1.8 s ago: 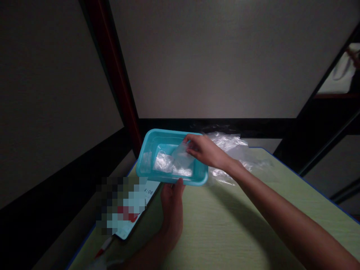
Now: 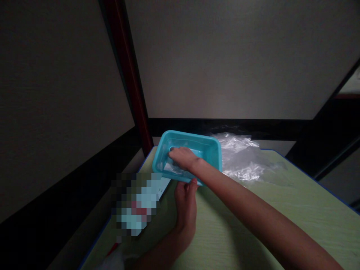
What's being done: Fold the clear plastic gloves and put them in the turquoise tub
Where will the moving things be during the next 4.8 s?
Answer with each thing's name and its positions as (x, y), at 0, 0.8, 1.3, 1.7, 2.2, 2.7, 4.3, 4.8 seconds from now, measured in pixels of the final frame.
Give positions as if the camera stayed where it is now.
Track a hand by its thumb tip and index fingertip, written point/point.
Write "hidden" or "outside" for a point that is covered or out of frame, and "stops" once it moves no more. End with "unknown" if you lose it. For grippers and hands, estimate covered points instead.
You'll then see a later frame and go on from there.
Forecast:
turquoise plastic tub: (187, 157) (186, 158) (186, 158) (187, 158) (182, 155) (179, 155) stops
folded clear plastic glove: (173, 164) (178, 161) (177, 161) (177, 161) (179, 161) (180, 159) hidden hidden
left hand: (197, 178)/(195, 176) (195, 176)/(194, 177) (194, 176)/(195, 176) (195, 175)/(194, 174) (193, 169)/(190, 174) (185, 162)/(182, 172) (206, 178)/(204, 177) (211, 179)/(213, 184)
right hand: (172, 159)/(171, 160) (188, 167)/(183, 168) (186, 169)/(184, 171) (183, 172)/(184, 167) (194, 158)/(187, 157) (228, 162)/(219, 159) unknown

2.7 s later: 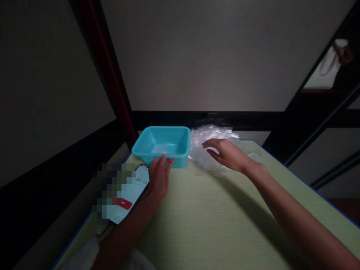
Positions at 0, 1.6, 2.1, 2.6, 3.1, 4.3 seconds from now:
clear plastic glove: hidden hidden (229, 224) (226, 228) (223, 232) (216, 209)
left hand: (167, 152)/(164, 162) (187, 167)/(186, 165) (192, 166)/(195, 172) (202, 200)/(195, 178) (200, 194)/(193, 174) (232, 269)/(246, 244)

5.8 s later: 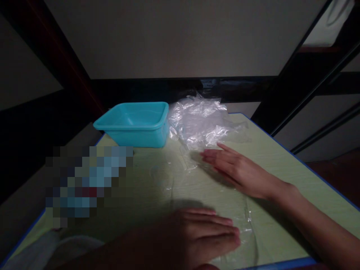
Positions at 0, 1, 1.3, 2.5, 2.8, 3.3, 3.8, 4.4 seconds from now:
clear plastic glove: (205, 197) (208, 203) (208, 203) (211, 202) (212, 201) (212, 209) stops
left hand: outside/(241, 249) outside/(238, 241) outside/(239, 248) outside/(238, 242) outside/(238, 243) outside/(237, 244) (187, 184)/(196, 181) (180, 180)/(181, 162)
right hand: (214, 169)/(200, 163) (193, 191)/(180, 166) (195, 193)/(185, 162) (195, 179)/(185, 158) (197, 171)/(190, 152) (189, 210)/(172, 191) (196, 183)/(183, 165) (197, 193)/(186, 169)

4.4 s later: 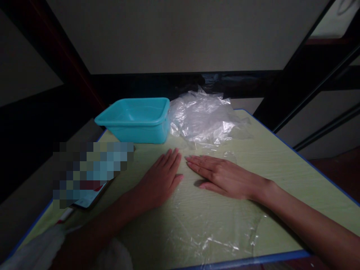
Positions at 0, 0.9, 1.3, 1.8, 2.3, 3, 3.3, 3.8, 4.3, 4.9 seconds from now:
clear plastic glove: (211, 202) (211, 204) (211, 204) (212, 205) (212, 205) (211, 206) (210, 206) (202, 203) (202, 203) (200, 197)
left hand: (181, 175)/(182, 157) (167, 153)/(167, 156) (173, 148)/(171, 152) (178, 149)/(176, 149) (182, 160)/(185, 159) (199, 203)/(198, 170) (199, 203)/(197, 171) (189, 191)/(189, 167) (200, 212)/(208, 196) (211, 255)/(217, 239)
right hand: (197, 188)/(187, 164) (199, 191)/(186, 173) (199, 191)/(186, 175) (200, 191)/(187, 174) (211, 167)/(207, 165) (208, 201)/(196, 163) (211, 187)/(200, 157) (223, 160)/(213, 153) (236, 182)/(232, 175) (242, 188)/(241, 191)

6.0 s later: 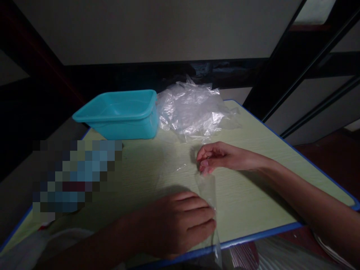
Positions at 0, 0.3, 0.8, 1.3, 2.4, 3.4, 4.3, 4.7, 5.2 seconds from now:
clear plastic glove: (187, 189) (188, 190) (187, 189) (186, 188) (186, 189) (187, 191) (188, 193) (187, 193) (191, 199)
left hand: (209, 235)/(213, 230) (213, 242)/(218, 234) (210, 234)/(222, 226) (205, 242)/(222, 222) outside/(231, 235) outside/(229, 225) outside/(240, 262) outside/(243, 265) (200, 240)/(207, 185)
right hand: (200, 167)/(199, 164) (201, 167)/(199, 164) (201, 165)/(199, 162) (202, 162)/(199, 160) (201, 173)/(191, 163) (199, 185)/(203, 188) (197, 175)/(195, 175) (195, 166)/(189, 159) (200, 146)/(201, 145)

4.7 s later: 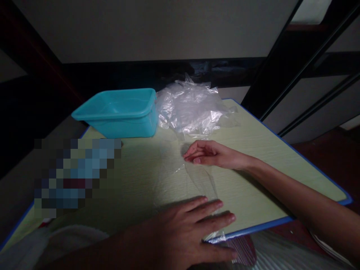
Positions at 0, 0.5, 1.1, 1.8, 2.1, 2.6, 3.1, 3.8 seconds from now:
clear plastic glove: (186, 190) (189, 195) (190, 196) (187, 195) (187, 196) stops
left hand: outside/(239, 257) (198, 234)/(205, 181) (190, 215)/(198, 177) (154, 181)/(167, 171) (146, 181)/(163, 173) (150, 183)/(164, 176) (151, 185)/(164, 179) (152, 186)/(164, 182)
right hand: (193, 163)/(188, 157) (199, 144)/(200, 143) (197, 150)/(198, 150) (213, 182)/(202, 183) (215, 200)/(196, 185) (218, 239)/(196, 195) (213, 241)/(192, 203) (217, 214)/(199, 192)

